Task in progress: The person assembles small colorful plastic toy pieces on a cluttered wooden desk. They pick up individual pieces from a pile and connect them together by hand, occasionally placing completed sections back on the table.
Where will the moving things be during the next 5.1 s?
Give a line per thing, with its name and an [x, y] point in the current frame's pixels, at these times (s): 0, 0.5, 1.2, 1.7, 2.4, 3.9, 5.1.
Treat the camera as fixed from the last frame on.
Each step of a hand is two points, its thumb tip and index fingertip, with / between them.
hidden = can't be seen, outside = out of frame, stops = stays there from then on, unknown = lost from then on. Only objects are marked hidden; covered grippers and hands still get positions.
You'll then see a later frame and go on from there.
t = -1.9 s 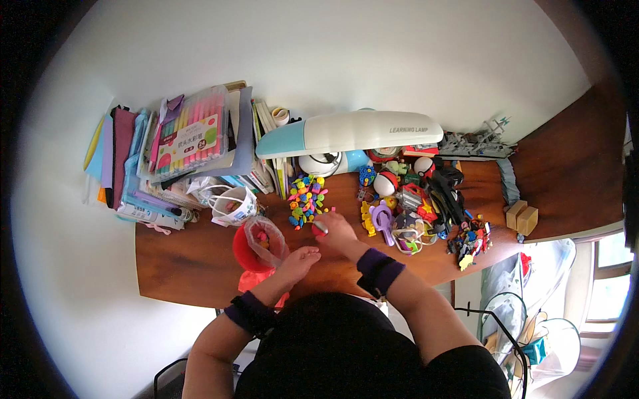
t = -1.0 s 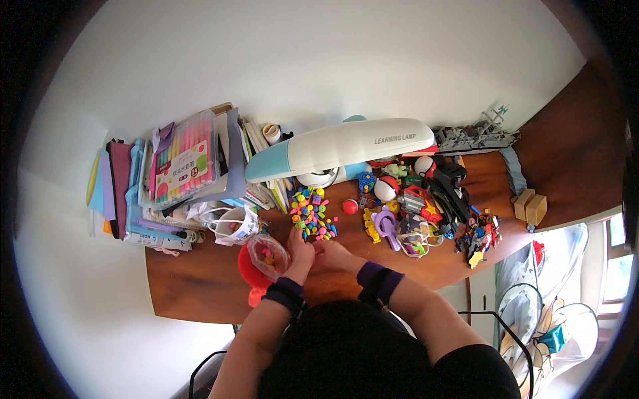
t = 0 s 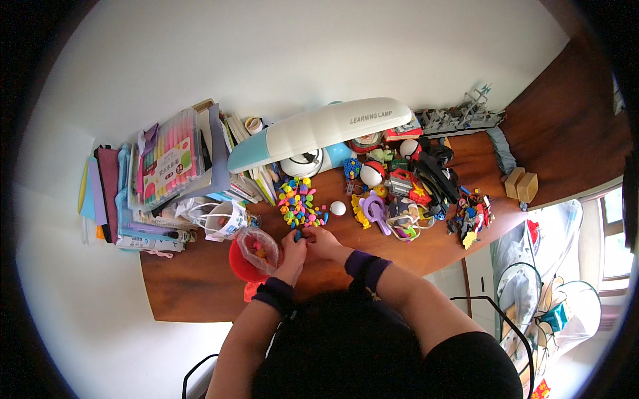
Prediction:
left hand: [302, 240]/[296, 231] [310, 239]/[311, 235] [253, 262]/[253, 248] [310, 245]/[314, 240] [330, 229]/[327, 225] [288, 251]/[296, 241] [315, 230]/[319, 228]
right hand: [305, 243]/[302, 232] [314, 243]/[311, 234] [274, 252]/[265, 244] [331, 248]/[329, 240] [334, 223]/[331, 211] [303, 243]/[298, 234] [331, 235]/[328, 221]

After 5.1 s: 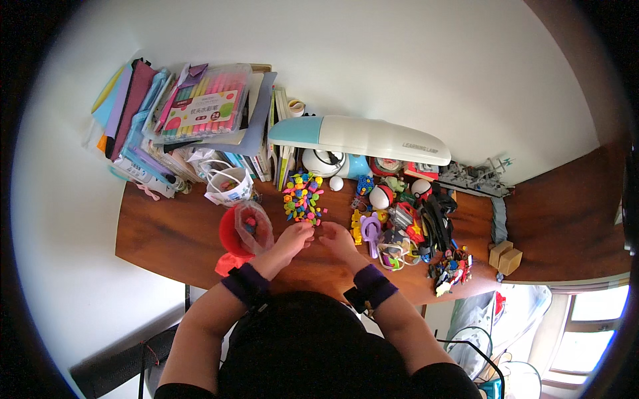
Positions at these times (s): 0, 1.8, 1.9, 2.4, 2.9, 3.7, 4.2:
left hand: [312, 228]/[315, 227] [266, 228]/[275, 219] [255, 231]/[265, 222] [271, 230]/[279, 222] [305, 224]/[308, 223] [303, 227]/[305, 227] [305, 230]/[307, 230]
right hand: [321, 238]/[323, 225] [276, 232]/[272, 220] [269, 235]/[264, 223] [294, 238]/[293, 226] [314, 239]/[317, 229] [309, 240]/[309, 233] [313, 243]/[311, 236]

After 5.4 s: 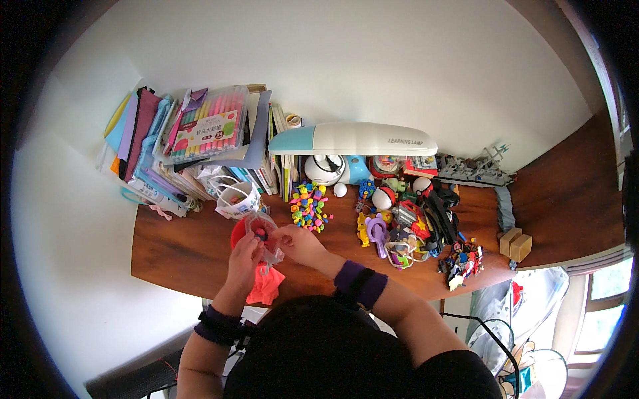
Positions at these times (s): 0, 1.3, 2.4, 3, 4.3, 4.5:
small yellow toy piece: hidden [317, 232] [289, 231] hidden hidden hidden
left hand: [253, 241]/[256, 233] [312, 228]/[313, 229] [281, 233]/[287, 226] [253, 238]/[259, 235] [318, 227]/[317, 226] [318, 229]/[316, 226]
right hand: [280, 244]/[275, 234] [318, 238]/[320, 228] [293, 238]/[293, 229] [276, 246]/[274, 237] [325, 232]/[325, 225] [323, 234]/[323, 228]

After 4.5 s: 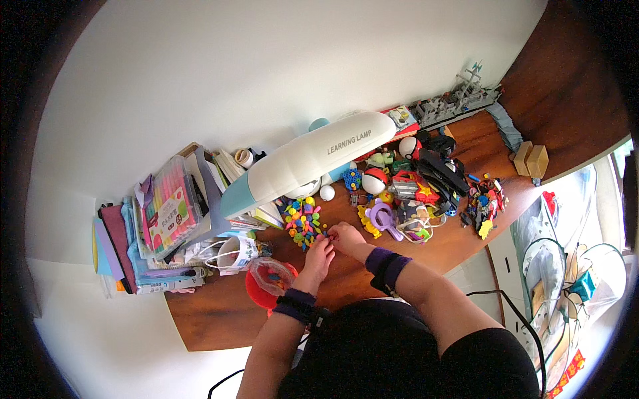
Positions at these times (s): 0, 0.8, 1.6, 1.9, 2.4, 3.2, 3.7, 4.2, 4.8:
small blue toy piece: hidden hidden hidden hidden [331, 237] [330, 239] [325, 241] [286, 268] hidden
left hand: [325, 239]/[324, 235] [309, 256]/[312, 245] [277, 288]/[284, 275] [298, 266]/[306, 256] [324, 240]/[325, 234] [323, 237]/[325, 235] [320, 242]/[322, 236] [281, 278]/[285, 268] [301, 292]/[305, 280]
right hand: [333, 240]/[331, 234] [317, 250]/[315, 245] [302, 275]/[296, 269] [324, 263]/[318, 255] [335, 246]/[332, 235] [330, 245]/[330, 236] [327, 242]/[327, 236] [293, 270]/[291, 263] [324, 266]/[322, 258]

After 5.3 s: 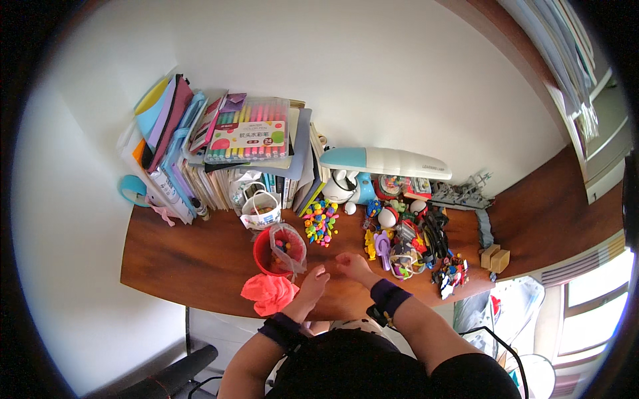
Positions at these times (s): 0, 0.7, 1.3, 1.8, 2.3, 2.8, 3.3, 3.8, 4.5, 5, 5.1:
small orange toy piece: hidden [322, 247] [329, 262] [312, 252] hidden hidden hidden hidden hidden hidden hidden
left hand: [327, 274]/[324, 267] [326, 256]/[319, 248] [330, 263]/[324, 257] [320, 265]/[312, 252] [291, 266]/[285, 254] [330, 268]/[327, 256] [323, 261]/[318, 252] [320, 260]/[314, 250] [316, 255]/[309, 238] [299, 264]/[293, 250] [303, 263]/[298, 249]
right hand: [338, 266]/[337, 259] [326, 254]/[324, 242] [332, 264]/[331, 258] [317, 255]/[313, 249] [303, 255]/[299, 248] [325, 260]/[322, 251] [323, 256]/[322, 249] [321, 259]/[318, 251] [315, 246]/[310, 238] [302, 259]/[298, 249] [306, 257]/[302, 248]

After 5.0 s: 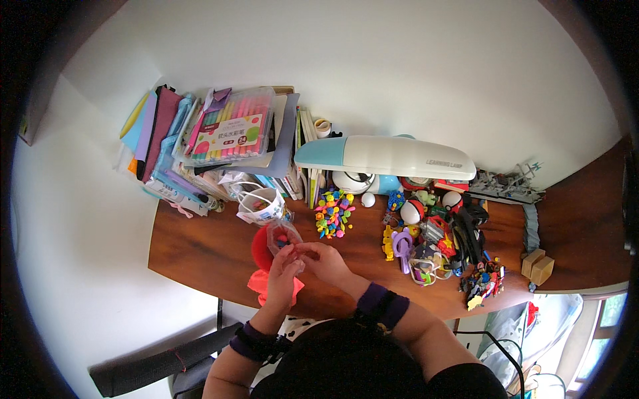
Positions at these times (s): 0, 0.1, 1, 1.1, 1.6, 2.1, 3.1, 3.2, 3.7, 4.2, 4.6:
left hand: [297, 263]/[294, 247] [303, 262]/[300, 247] [337, 243]/[336, 240] [338, 242]/[337, 238] [341, 249]/[342, 247] [335, 253]/[337, 239] [321, 265]/[323, 250] [325, 264]/[326, 249] [333, 249]/[327, 240] [338, 248]/[333, 240] [343, 251]/[340, 240]
right hand: [303, 257]/[300, 246] [308, 256]/[305, 246] [343, 244]/[342, 233] [342, 245]/[341, 235] [344, 251]/[344, 242] [339, 247]/[337, 237] [325, 258]/[322, 248] [328, 257]/[325, 247] [338, 247]/[339, 234] [338, 251]/[338, 242] [343, 250]/[344, 241]

